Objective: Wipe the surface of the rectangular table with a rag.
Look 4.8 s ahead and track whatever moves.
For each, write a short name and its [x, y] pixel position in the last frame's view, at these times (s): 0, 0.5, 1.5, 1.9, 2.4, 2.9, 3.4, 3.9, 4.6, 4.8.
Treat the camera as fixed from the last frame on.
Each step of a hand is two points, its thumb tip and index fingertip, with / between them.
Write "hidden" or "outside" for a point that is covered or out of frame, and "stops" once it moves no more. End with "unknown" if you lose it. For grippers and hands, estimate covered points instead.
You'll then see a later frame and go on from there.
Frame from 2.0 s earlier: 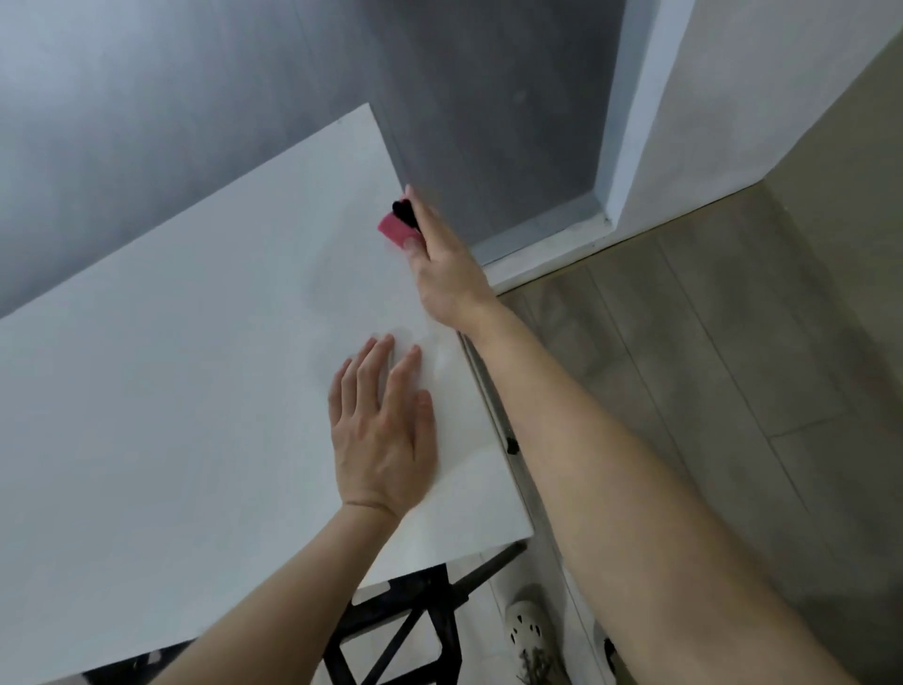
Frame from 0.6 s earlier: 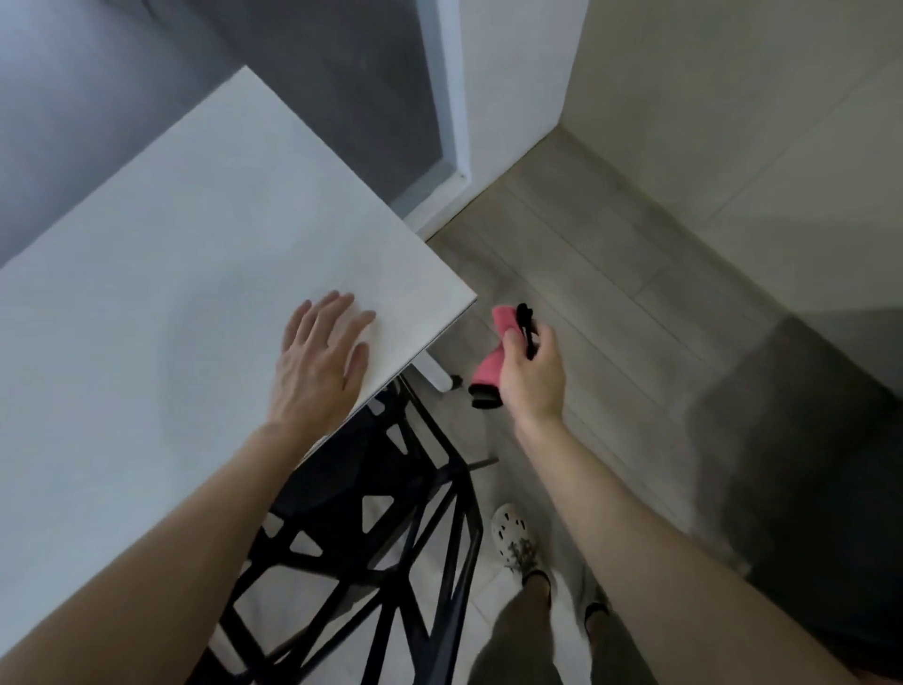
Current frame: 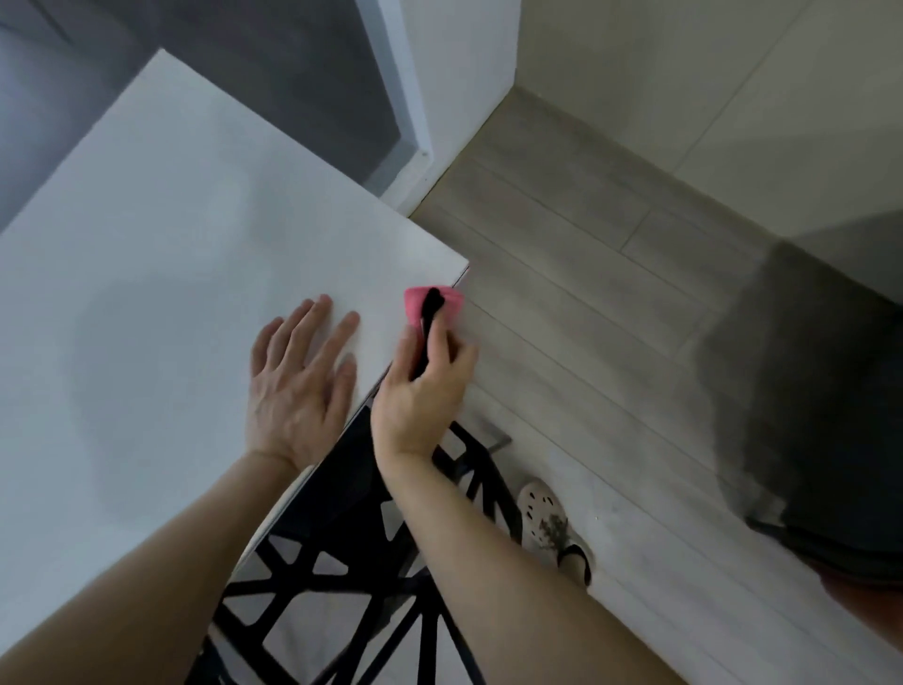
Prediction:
pink rag with black trim: [427, 318] [383, 388] [432, 310] [441, 301] [386, 381] [305, 486] [258, 557] [180, 665] [236, 582] outside
left hand: [344, 354]/[347, 309] [344, 354]/[348, 308] [340, 353]/[349, 308] [332, 353]/[353, 310] [273, 439]/[314, 413] [183, 555]/[209, 517] [183, 550]/[207, 518] [182, 551]/[208, 518] [167, 558]/[202, 526] [87, 668]/[129, 640]
right hand: [412, 327]/[437, 301] [385, 385]/[398, 356] [439, 321]/[453, 291] [452, 307]/[469, 281] [390, 370]/[410, 344] [309, 484]/[328, 460] [262, 552]/[279, 526] [185, 652]/[205, 617] [242, 581]/[260, 548] outside

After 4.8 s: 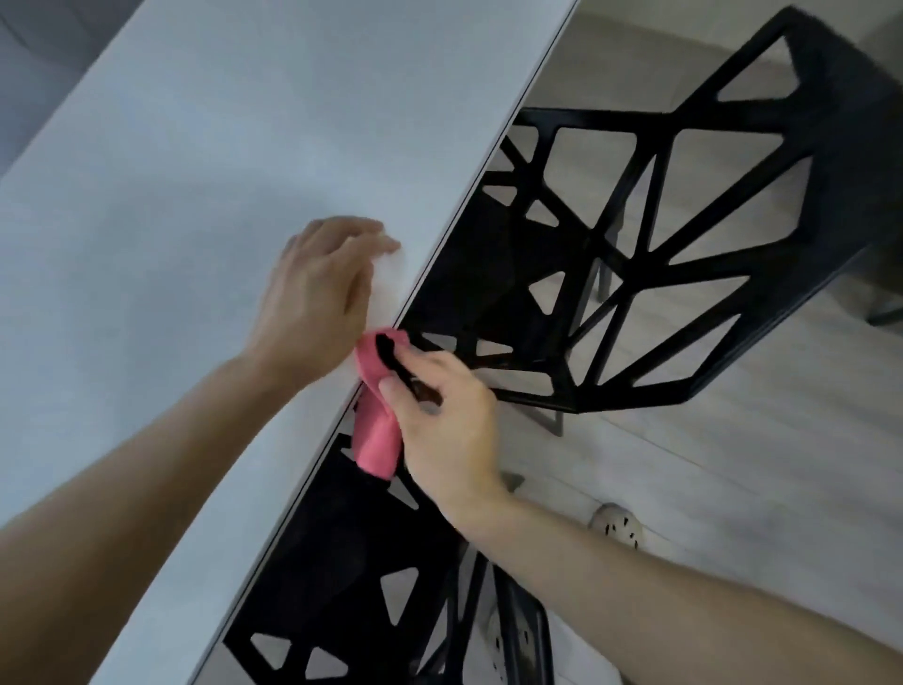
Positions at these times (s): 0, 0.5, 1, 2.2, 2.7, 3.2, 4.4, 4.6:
pink rag with black trim: [380, 398] [377, 382] [428, 288] [352, 387] [305, 480] [293, 458] [330, 435] [295, 481]
left hand: [357, 262]/[391, 242] [311, 376]/[339, 329] [311, 375]/[338, 330] [252, 467]/[289, 422] [241, 490]/[279, 436] [248, 496]/[278, 435] [238, 486]/[279, 437] [238, 489]/[279, 438]
right hand: [386, 365]/[391, 327] [390, 351]/[400, 316] [438, 270]/[444, 246] [356, 417]/[372, 370] [297, 491]/[331, 451] [264, 474]/[321, 434] [333, 440]/[376, 391] [296, 489]/[342, 433]

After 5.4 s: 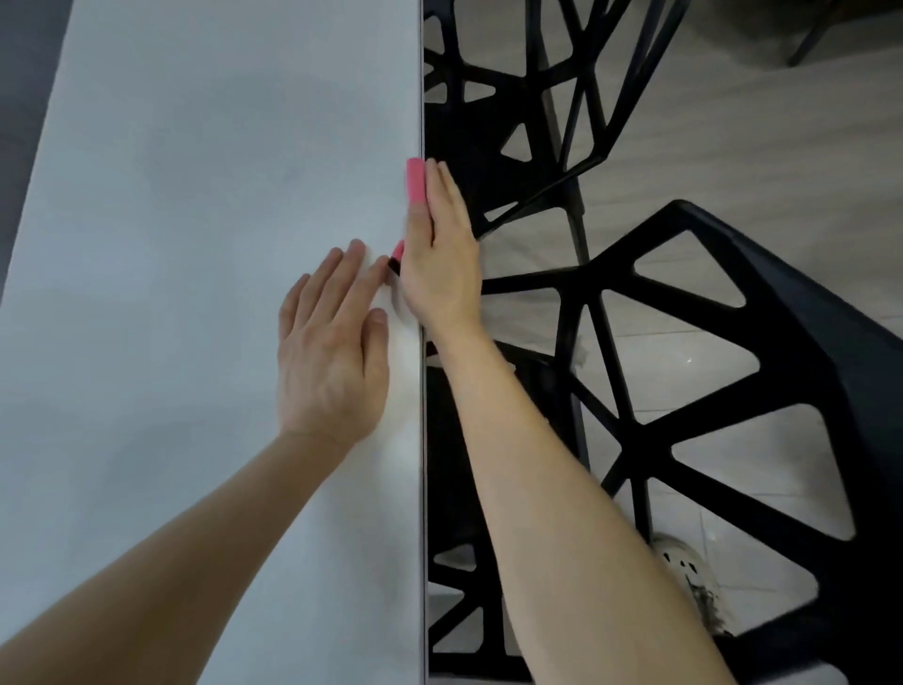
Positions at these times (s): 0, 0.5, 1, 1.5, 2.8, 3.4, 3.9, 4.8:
pink rag with black trim: [413, 205] [413, 309] [412, 489] [411, 567] outside outside outside outside
left hand: [367, 307]/[376, 256] [361, 306]/[375, 266] [317, 666]/[329, 609] outside/[328, 648] outside/[328, 646] outside outside outside
right hand: [420, 196]/[436, 152] [421, 308]/[432, 254] [416, 498]/[429, 428] [421, 583]/[437, 499] outside outside outside outside

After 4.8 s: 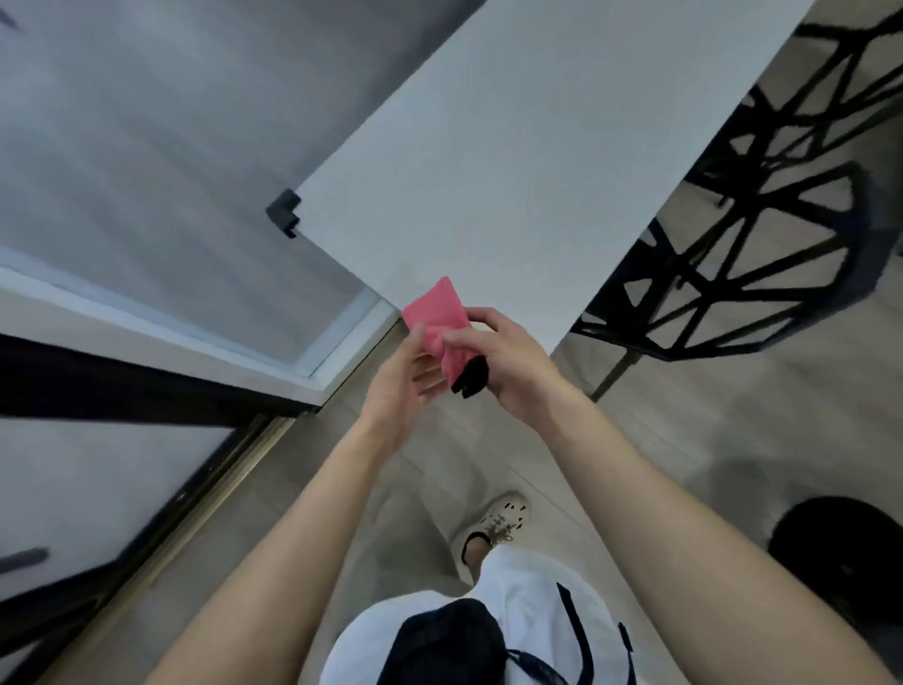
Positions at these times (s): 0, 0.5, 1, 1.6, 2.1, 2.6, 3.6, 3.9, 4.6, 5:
pink rag with black trim: [446, 333] [334, 323] [351, 327] [354, 288] [322, 246] [325, 250] [326, 260] [323, 257] [334, 263] [354, 280]
left hand: [420, 322]/[451, 342] [354, 301]/[345, 314] [381, 314]/[333, 324] [360, 279]/[352, 291] [325, 253]/[306, 245] [327, 251]/[308, 247] [327, 264]/[314, 253] [341, 262]/[320, 243] [352, 267]/[329, 246] [373, 283]/[354, 262]
right hand: [444, 342]/[449, 323] [460, 315]/[447, 297] [360, 253]/[343, 236] [371, 245]/[340, 219] stops

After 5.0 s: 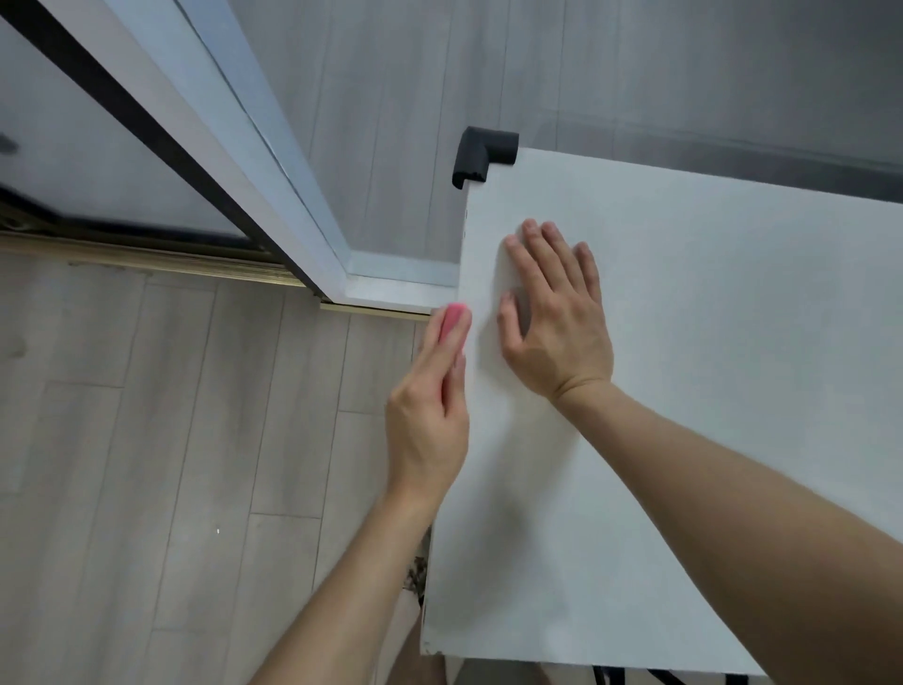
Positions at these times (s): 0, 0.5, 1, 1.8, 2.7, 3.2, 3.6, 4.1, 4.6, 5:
pink rag with black trim: [450, 322] [442, 422] [426, 545] [448, 373] [425, 557] [452, 319] [420, 307] [434, 349] [615, 299] [643, 174]
left hand: [463, 350]/[475, 305] [455, 448]/[463, 400] [448, 572]/[455, 522] [452, 394]/[465, 346] [438, 587]/[444, 539] [458, 351]/[471, 306] [418, 357]/[403, 272] [397, 361]/[405, 357] [516, 349]/[501, 291] [514, 392]/[536, 236]
right hand: [511, 292]/[523, 230] [512, 390]/[526, 343] [513, 483]/[537, 419] [510, 478]/[532, 416] [509, 481]/[535, 418] [506, 483]/[535, 420] [506, 486]/[537, 424] [495, 472]/[514, 433] [628, 285]/[619, 287] [641, 198]/[617, 163]

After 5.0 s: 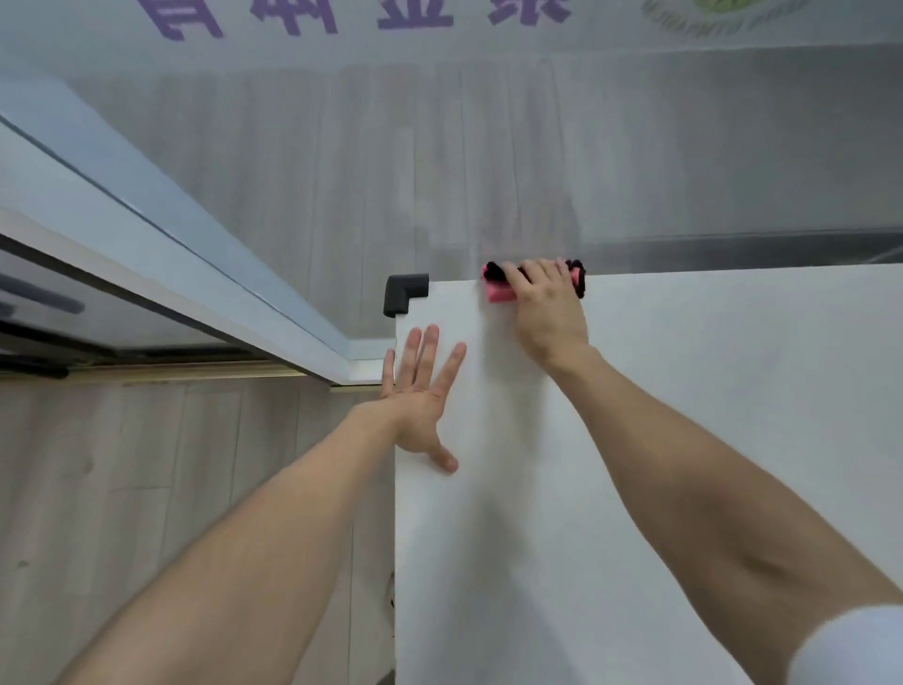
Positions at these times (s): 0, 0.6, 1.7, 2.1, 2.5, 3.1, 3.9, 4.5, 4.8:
pink rag with black trim: [533, 280] [502, 274] [547, 272] [469, 278] [484, 274] [654, 266] [715, 266] [707, 267] [770, 264]
left hand: [456, 469]/[455, 342] [457, 471]/[452, 343] [457, 471]/[448, 343] [456, 472]/[445, 347] [457, 473]/[445, 345] [572, 424]/[601, 314] [621, 424]/[676, 312] stops
right hand: [533, 299]/[515, 272] [482, 296]/[481, 293] [540, 298]/[525, 279] [455, 296]/[442, 290] [469, 289]/[460, 293] [649, 285]/[626, 279] [681, 273]/[675, 271] [711, 287]/[679, 266] [741, 276]/[721, 264]

